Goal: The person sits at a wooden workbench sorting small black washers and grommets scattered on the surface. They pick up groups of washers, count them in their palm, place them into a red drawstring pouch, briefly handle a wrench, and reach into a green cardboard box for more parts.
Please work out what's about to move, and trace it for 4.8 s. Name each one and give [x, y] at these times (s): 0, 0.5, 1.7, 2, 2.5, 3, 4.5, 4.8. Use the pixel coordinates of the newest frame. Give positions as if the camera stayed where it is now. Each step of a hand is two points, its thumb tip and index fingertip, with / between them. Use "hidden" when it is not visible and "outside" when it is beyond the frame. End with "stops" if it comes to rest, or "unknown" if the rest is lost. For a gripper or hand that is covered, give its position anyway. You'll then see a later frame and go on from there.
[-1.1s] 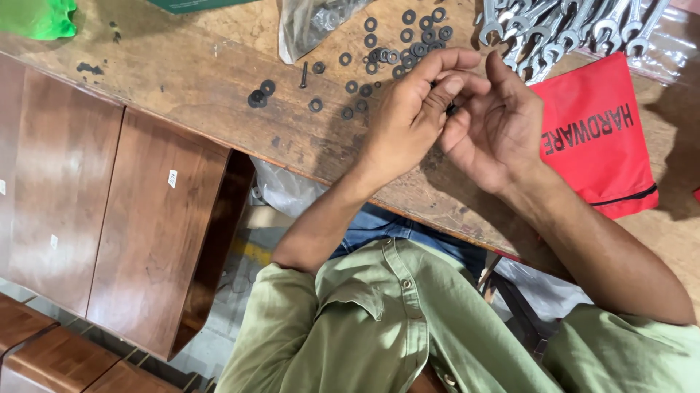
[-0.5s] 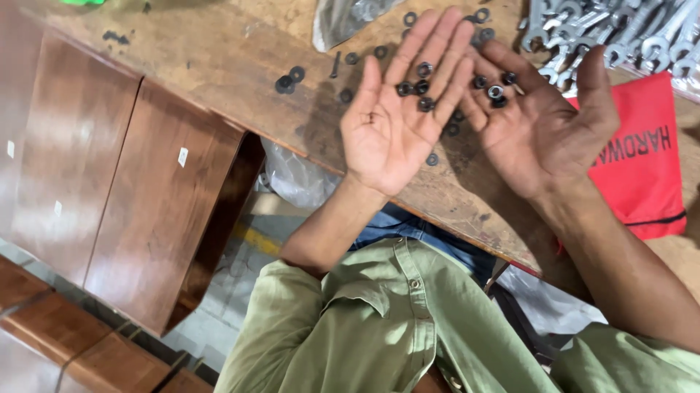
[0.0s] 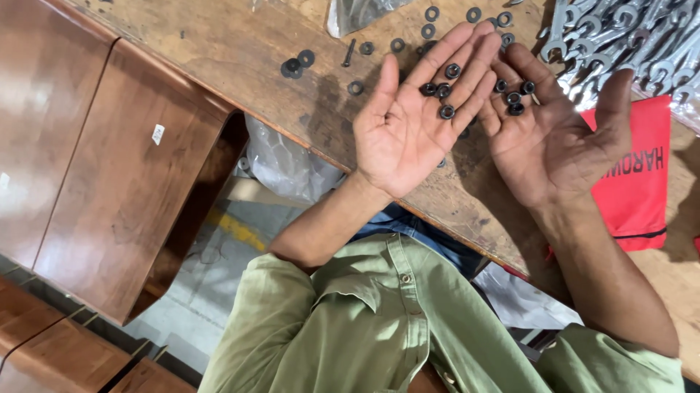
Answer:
red HARDWARE pouch: [632, 177] [632, 177] [632, 177] [632, 177] [632, 177] [632, 177] [683, 199] [623, 204]
handful of black nuts: [443, 91] [443, 96] [461, 110] [463, 112] [473, 116] hidden hidden hidden
handful of black nuts: [514, 97] [509, 99] [513, 129] [515, 130] [521, 132] [554, 162] hidden hidden
left hand: [385, 52]/[468, 25] [372, 56]/[467, 28] [395, 98]/[470, 36] [401, 102]/[474, 43] [417, 109]/[484, 49] [536, 148]/[560, 112] [663, 208]/[687, 199] [596, 205]/[607, 193]
right hand: [635, 78]/[515, 61] [627, 80]/[509, 59] [605, 135]/[532, 94] [606, 138]/[534, 96] [605, 139]/[541, 94] [625, 168]/[586, 135] outside [632, 260]/[640, 240]

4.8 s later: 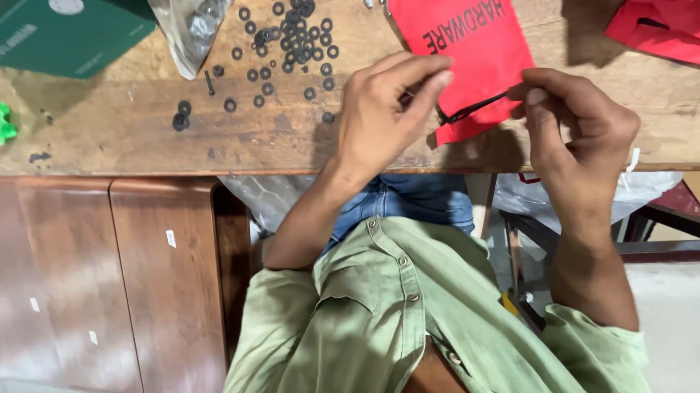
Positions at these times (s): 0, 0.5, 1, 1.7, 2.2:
red HARDWARE pouch: [467, 57] [463, 21] [443, 23] [420, 32] [409, 42]
left hand: [445, 75]/[446, 57] [434, 131]/[435, 90] [436, 125]/[429, 94] [409, 107]/[404, 89] [371, 92]/[353, 90]
right hand: [523, 101]/[518, 77] [451, 119]/[449, 93] [456, 114]/[461, 98] [447, 121]/[428, 102] [501, 98]/[492, 97]

